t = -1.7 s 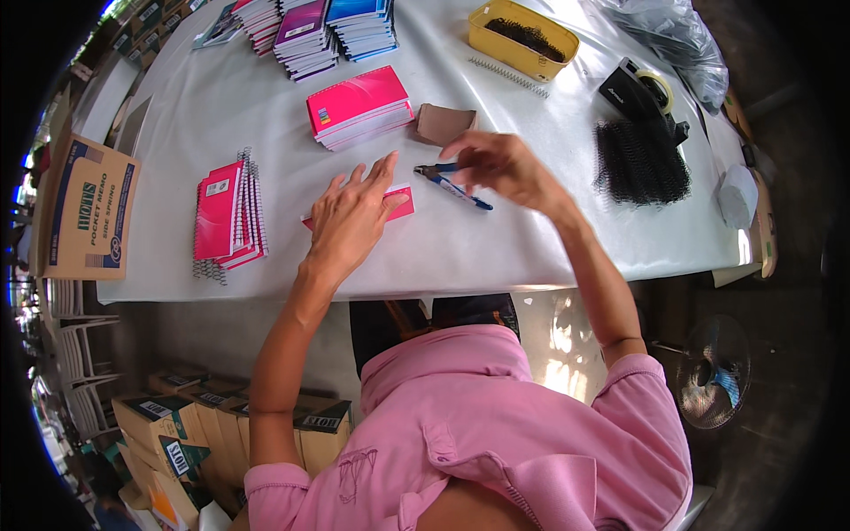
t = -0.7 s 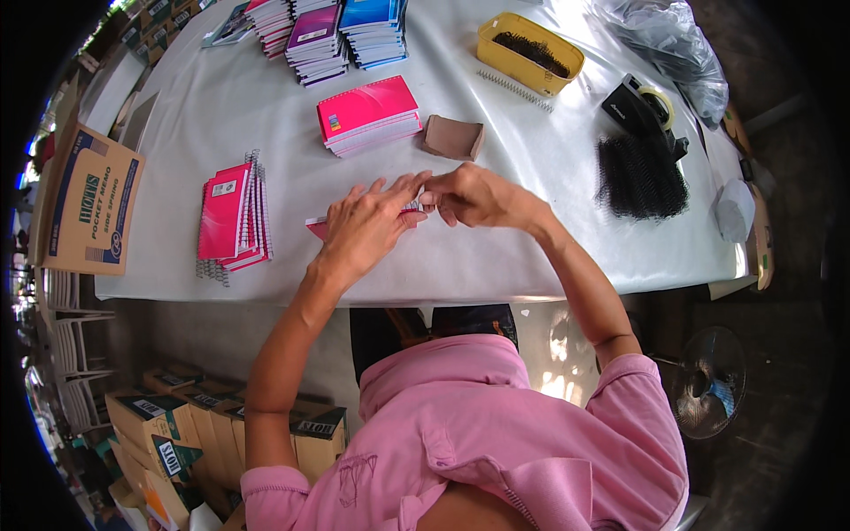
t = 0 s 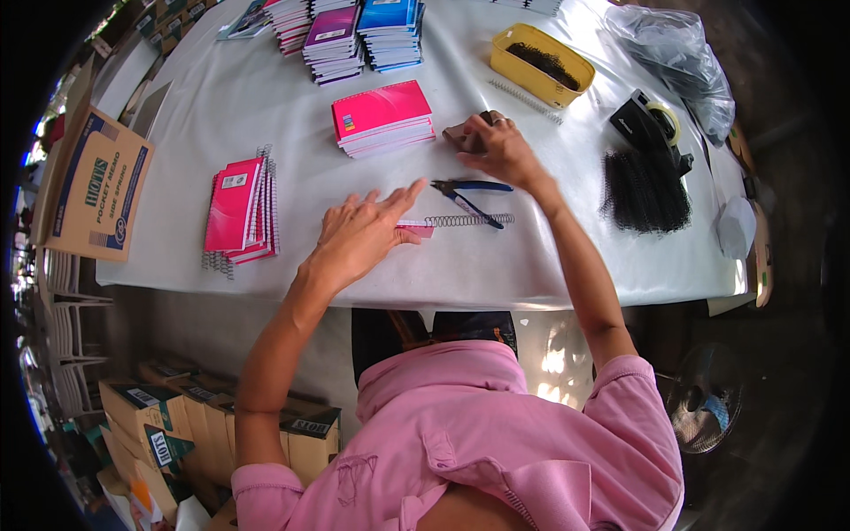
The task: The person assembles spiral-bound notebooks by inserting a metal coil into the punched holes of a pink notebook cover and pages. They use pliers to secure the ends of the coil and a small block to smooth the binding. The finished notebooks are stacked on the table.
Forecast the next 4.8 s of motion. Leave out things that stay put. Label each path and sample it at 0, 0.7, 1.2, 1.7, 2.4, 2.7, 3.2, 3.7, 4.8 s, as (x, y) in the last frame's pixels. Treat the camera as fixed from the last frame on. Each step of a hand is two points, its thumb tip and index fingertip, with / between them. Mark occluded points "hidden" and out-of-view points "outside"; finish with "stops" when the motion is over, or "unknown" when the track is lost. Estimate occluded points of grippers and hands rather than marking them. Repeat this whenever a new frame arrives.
pink notebook: (396, 232) (390, 217) (392, 215) (389, 205) (383, 200) (387, 194) (394, 194) (400, 195) (377, 117)
metal spiral coil: (465, 220) (465, 207) (451, 200) (431, 193) (434, 194) (410, 183) (397, 183) (400, 182) (391, 124)
small brown block: (470, 134) (426, 188) (426, 183) (425, 175) (416, 163) (412, 163) (403, 169) (395, 160) (521, 128)
left hand: (412, 237)/(422, 182) (407, 219)/(394, 171) (409, 219)/(389, 171) (401, 219)/(381, 175) (387, 207)/(369, 154) (389, 197)/(369, 132) (387, 193)/(337, 130) (384, 193)/(345, 136) (390, 158)/(386, 114)
right hand: (458, 157)/(465, 135) (454, 178)/(435, 176) (452, 177)/(436, 177) (439, 173)/(424, 176) (430, 165)/(409, 167) (437, 145)/(416, 158) (422, 162)/(410, 159) (416, 156)/(403, 157) (456, 212)/(453, 180)

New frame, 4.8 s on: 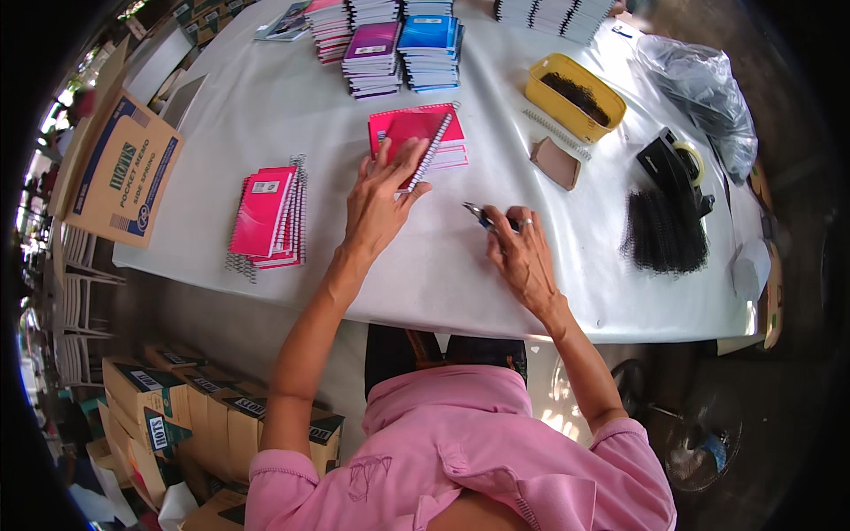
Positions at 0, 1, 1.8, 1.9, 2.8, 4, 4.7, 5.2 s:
pink notebook: (417, 139) (291, 144) (260, 212) stops
pink notebook: (449, 129) (449, 129) (399, 174) (405, 229) (398, 243) (400, 238) (409, 241) (427, 231)
metal spiral coil: (430, 149) (313, 149) (285, 207) stops
blue-handled pliers: (489, 219) (501, 191) (509, 214) stops
left hand: (426, 182)/(427, 138) (300, 189)/(301, 140) (374, 199)/(326, 150) (395, 221)/(355, 169) (433, 228)/(443, 185) (442, 232)/(441, 189) (446, 229)/(446, 193) (445, 226)/(444, 191)
right hand: (485, 242)/(485, 210) (502, 194)/(502, 183) (454, 175)/(465, 171) (444, 223)/(452, 213) (635, 190)/(652, 183) (476, 217)/(466, 203) (480, 225)/(470, 214) (474, 214)/(466, 204)

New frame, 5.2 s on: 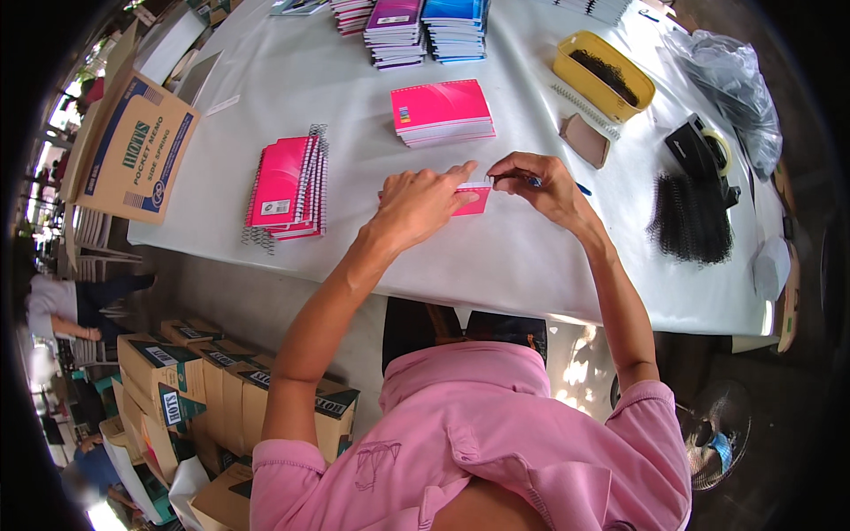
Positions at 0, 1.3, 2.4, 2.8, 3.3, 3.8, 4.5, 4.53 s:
pink notebook: (458, 199) (440, 204) (459, 214) (462, 208) (460, 204) (460, 200) stops
metal spiral coil: (498, 182) (497, 192) (509, 210) (514, 201) (503, 200) (483, 191) (471, 190) (472, 189)
small brown block: (584, 141) (584, 141) (507, 184) (498, 180) (482, 178) (479, 170) (469, 165) (463, 167)
left hand: (471, 198)/(471, 162) (487, 214)/(491, 175) (478, 222)/(466, 151) (480, 215)/(464, 142) (468, 209)/(455, 139) (458, 201)/(430, 118) (451, 197)/(403, 124) (451, 198)/(404, 124)
right hand: (502, 187)/(494, 176) (506, 198)/(506, 189) (529, 193)/(505, 185) (526, 182)/(496, 183) (513, 175)/(489, 170) (501, 170)/(472, 167) (485, 159)/(460, 158) (478, 166)/(459, 163)

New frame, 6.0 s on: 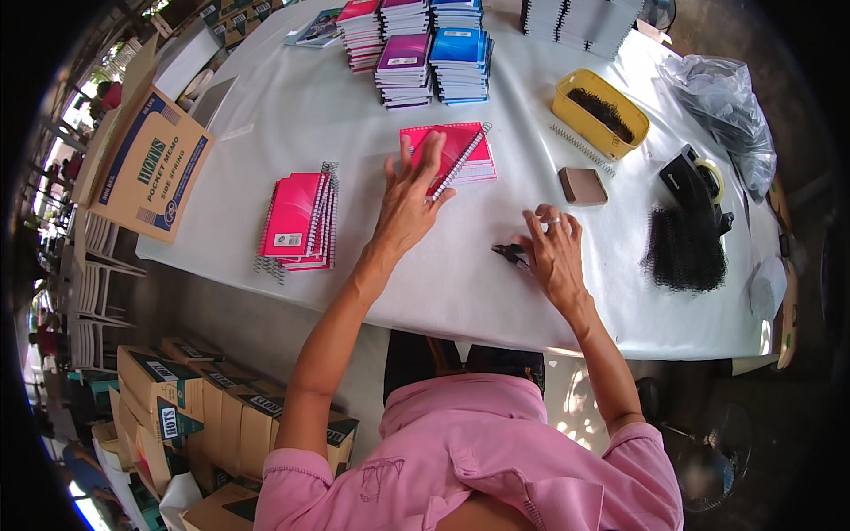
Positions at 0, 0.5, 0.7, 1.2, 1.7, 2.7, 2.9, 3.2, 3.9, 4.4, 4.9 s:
pink notebook: (445, 153) (445, 151) (443, 148) (418, 148) (303, 173) (285, 209) stops
pink notebook: (475, 150) (475, 150) (475, 150) (475, 150) (475, 150) (453, 138) (468, 131) (450, 237) (461, 245) stops
metal spiral coil: (460, 162) (458, 160) (454, 153) (434, 149) (297, 155) (310, 211) stops
blue-handled pliers: (518, 256) (488, 223) (462, 202) (479, 200) (518, 222) stops
left hand: (452, 185)/(447, 139) (441, 188)/(445, 144) (425, 186)/(439, 139) (408, 184)/(411, 134) (248, 178)/(254, 151) (407, 171)/(381, 136) (411, 169)/(369, 130) (433, 240)/(396, 184) (479, 250)/(484, 214) (471, 250)/(477, 214) (472, 249)/(478, 213)
right hand: (522, 240)/(529, 213) (487, 238)/(494, 211) (461, 217)/(468, 188) (479, 206)/(481, 207) (311, 211)/(301, 186) (476, 138)/(490, 140) (490, 138)/(497, 131) (458, 239)/(471, 224) (655, 206)/(666, 203) (662, 218)/(668, 215) (675, 211)/(679, 210)

